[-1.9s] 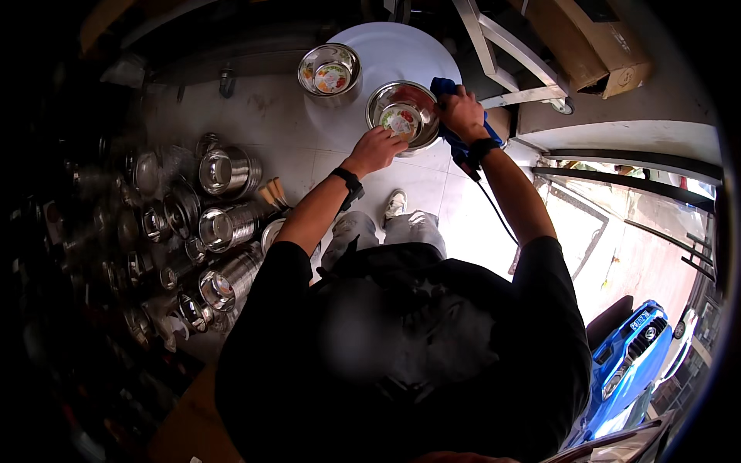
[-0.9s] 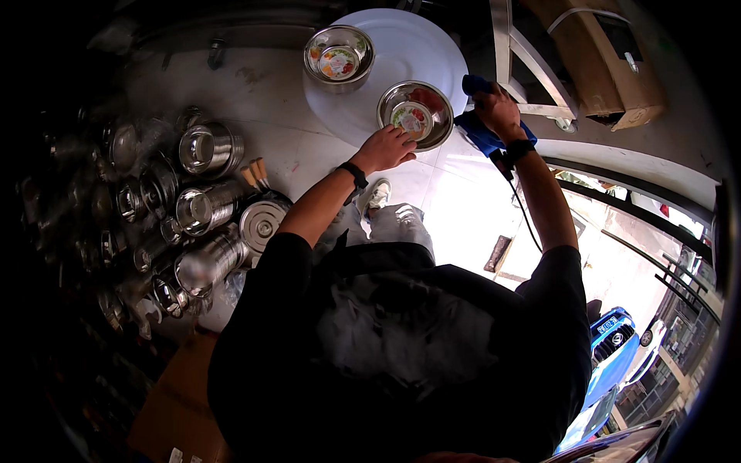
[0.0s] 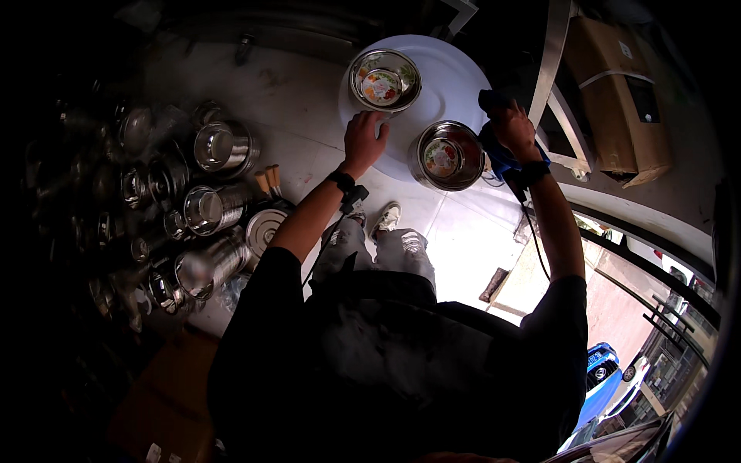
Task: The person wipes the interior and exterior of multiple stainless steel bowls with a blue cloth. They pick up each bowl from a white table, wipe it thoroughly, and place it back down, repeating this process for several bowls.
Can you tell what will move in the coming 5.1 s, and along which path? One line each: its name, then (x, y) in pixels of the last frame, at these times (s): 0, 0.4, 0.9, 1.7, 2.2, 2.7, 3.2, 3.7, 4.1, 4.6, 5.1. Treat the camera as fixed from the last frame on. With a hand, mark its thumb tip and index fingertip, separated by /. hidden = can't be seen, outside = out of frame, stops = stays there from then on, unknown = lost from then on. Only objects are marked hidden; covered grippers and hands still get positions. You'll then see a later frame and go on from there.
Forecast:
blue cloth: (496, 133) (439, 90) (440, 92) (423, 187) (417, 183) (369, 233) (353, 185) (345, 217) (348, 233) (402, 208) (404, 160)
stainless steel bowl: (384, 81) (383, 80) (385, 74) (356, 162) (360, 203) (348, 201) (357, 186) (353, 185) (351, 189) (347, 194) (347, 203)
left hand: (388, 125)/(382, 114) (366, 87)/(353, 82) (362, 79)/(357, 71) (318, 148)/(330, 138) (335, 187)/(332, 161) (338, 190)/(328, 154) (327, 176)/(331, 147) (315, 174)/(323, 149) (324, 187)/(319, 150) (327, 184)/(318, 149) (320, 176)/(333, 169)
right hand: (495, 119)/(490, 114) (418, 82)/(434, 75) (425, 73)/(437, 70) (413, 155)/(415, 149) (363, 194)/(348, 175) (352, 209)/(340, 194) (348, 147)/(347, 146) (325, 207)/(330, 168) (323, 217)/(325, 185) (356, 217)/(345, 202) (369, 183)/(350, 171)

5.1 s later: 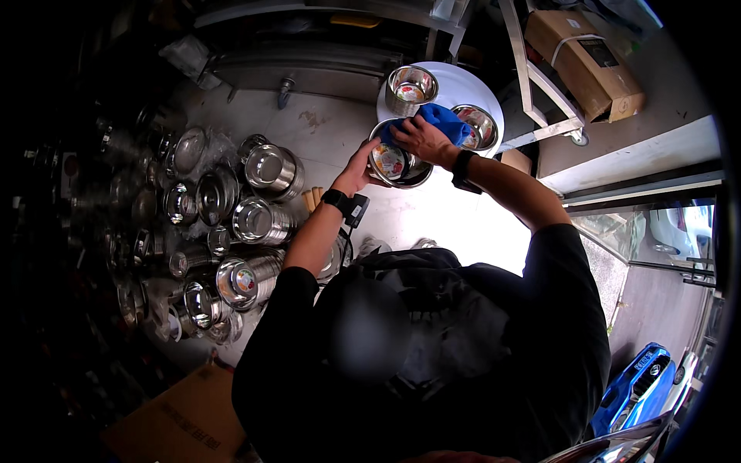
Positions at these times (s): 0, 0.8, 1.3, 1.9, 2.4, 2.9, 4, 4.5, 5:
blue cloth: (438, 123) (414, 186) (434, 150) (438, 157) (427, 148) (395, 133) (425, 156) (433, 127) (395, 117)
stainless steel bowl: (399, 154) (392, 139) (372, 130) (399, 135) (385, 136) (394, 139) (385, 142) (378, 131) (386, 125)
left hand: (376, 139)/(384, 143) (371, 140)/(363, 126) (340, 132)/(364, 131) (379, 162)/(372, 126) (387, 155)/(377, 151) (371, 115)/(379, 128) (359, 132)/(364, 142) (350, 125)/(361, 127) (366, 115)/(376, 115)
right hand: (414, 144)/(398, 138) (396, 187)/(380, 163) (428, 134)/(426, 119) (432, 147)/(428, 134) (421, 122)/(424, 121) (387, 154)/(386, 123) (420, 127)/(406, 135) (447, 103)/(444, 100) (386, 154)/(396, 106)

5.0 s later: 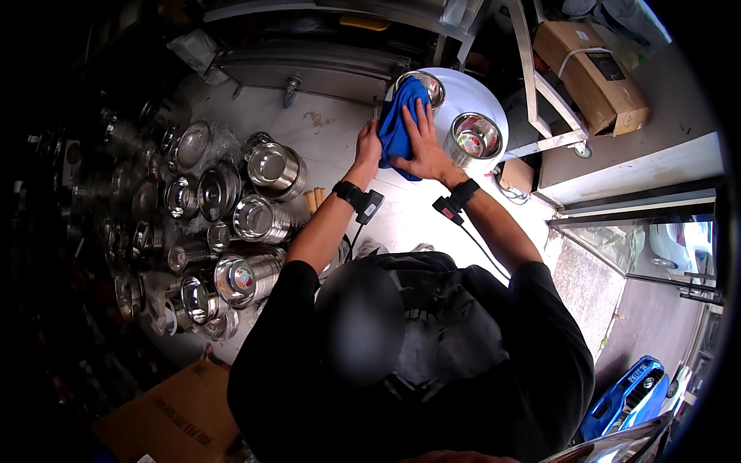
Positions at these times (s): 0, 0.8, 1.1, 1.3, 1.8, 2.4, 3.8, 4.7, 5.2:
blue cloth: (401, 122) (431, 136) (415, 129) (387, 124) (422, 139) (404, 144) (512, 118) (505, 110) (456, 94)
stainless steel bowl: (391, 130) (394, 123) (376, 125) (383, 129) (375, 134) (378, 139) (473, 135) stops
left hand: (372, 119)/(382, 119) (377, 120)/(380, 125) (353, 117)/(368, 117) (362, 119)/(380, 116) (339, 129)/(359, 121) (354, 127)/(365, 130) (469, 160)/(476, 154) (443, 130)/(438, 127) (401, 102)/(390, 102)
right hand: (391, 159)/(402, 111) (433, 120)/(417, 124) (419, 137)/(431, 108) (399, 149)/(391, 113) (426, 150)/(434, 118) (419, 168)/(401, 133) (504, 127)/(513, 113) (500, 108)/(508, 103) (450, 95)/(453, 93)

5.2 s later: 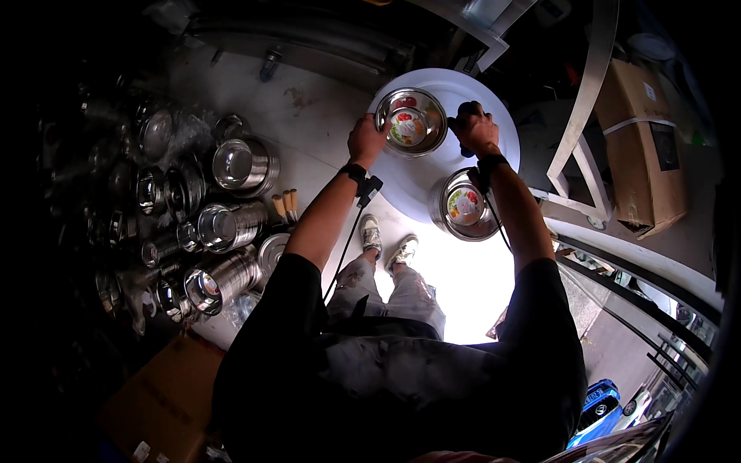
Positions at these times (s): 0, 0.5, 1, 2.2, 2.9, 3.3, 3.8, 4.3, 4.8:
blue cloth: (464, 123) (465, 120) (490, 121) (393, 248) (386, 226) (365, 227) (362, 268) (417, 234) (405, 213)
stainless steel bowl: (411, 122) (411, 120) (430, 100) (395, 253) (367, 227) (396, 232) (381, 242) (376, 248) (380, 241)
left hand: (388, 125)/(374, 121) (384, 120)/(375, 115) (393, 99)/(387, 85) (378, 257)/(364, 214) (338, 228)/(334, 190) (336, 220)/(373, 198) (342, 236)/(350, 203) (356, 238)/(355, 206) (356, 228)/(359, 208)
right hand: (455, 124)/(459, 120) (444, 123)/(453, 124) (477, 109)/(484, 107) (383, 252)/(394, 218) (392, 224)/(394, 205) (363, 231)/(375, 200) (351, 270)/(351, 240) (387, 252)/(392, 237) (387, 241)/(374, 227)

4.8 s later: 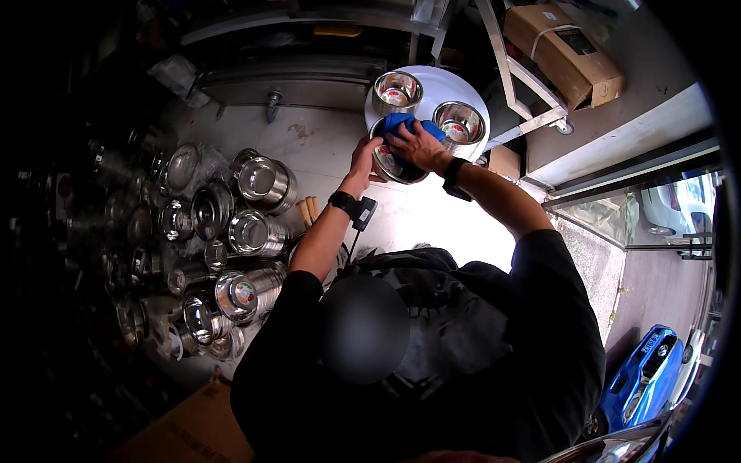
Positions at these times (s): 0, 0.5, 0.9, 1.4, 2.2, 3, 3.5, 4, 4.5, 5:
blue cloth: (411, 127) (424, 169) (413, 133) (432, 144) (395, 140) (393, 124) (401, 132) (410, 122) (414, 132) (404, 135)
stainless steel bowl: (399, 150) (354, 132) (369, 124) (387, 142) (388, 154) (379, 136) (369, 119) (367, 137) (377, 141) (367, 139)
left hand: (380, 138)/(378, 138) (335, 132)/(327, 134) (342, 136)/(352, 127) (372, 173)/(369, 162) (373, 134)/(376, 145) (358, 131)/(367, 128) (338, 124)/(352, 114) (335, 125)/(349, 130) (351, 129)/(361, 138) (339, 131)/(352, 135)
right hand: (405, 152)/(392, 147) (422, 170)/(410, 156) (403, 126)/(406, 120) (424, 135)/(420, 129) (385, 144)/(398, 115) (392, 123)/(402, 99) (393, 145)/(417, 113) (410, 123)/(424, 97) (410, 128)/(425, 110) (398, 133)/(418, 111)

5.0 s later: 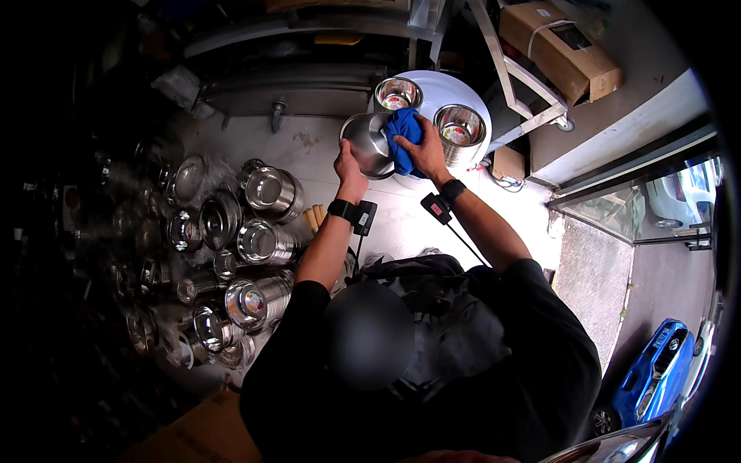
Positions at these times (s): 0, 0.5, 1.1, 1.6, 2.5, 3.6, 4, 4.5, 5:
blue cloth: (404, 140) (405, 155) (469, 180) (503, 115) (494, 106) (430, 95) (438, 72) (448, 103) (401, 132)
stainless steel bowl: (369, 146) (364, 148) (407, 127) (453, 117) (456, 128) stops
stainless steel bowl: (397, 95) (397, 95) (397, 95) (397, 95) (397, 95) (397, 96) (395, 69) (398, 100) (407, 131)
left hand: (341, 139)/(354, 142) (328, 155)/(344, 147) (399, 133)/(399, 130) (455, 143)/(459, 140) (473, 163)/(467, 151) (381, 106)/(375, 108) (374, 80)/(367, 81) (369, 104)/(376, 104) (378, 131)/(376, 126)
right hand: (398, 138)/(417, 115) (401, 150)/(417, 131) (466, 173)/(472, 147) (505, 124)/(491, 113) (493, 107)/(491, 93) (418, 94)/(425, 90) (417, 64)/(429, 65) (433, 96)/(434, 87) (406, 132)/(395, 114)

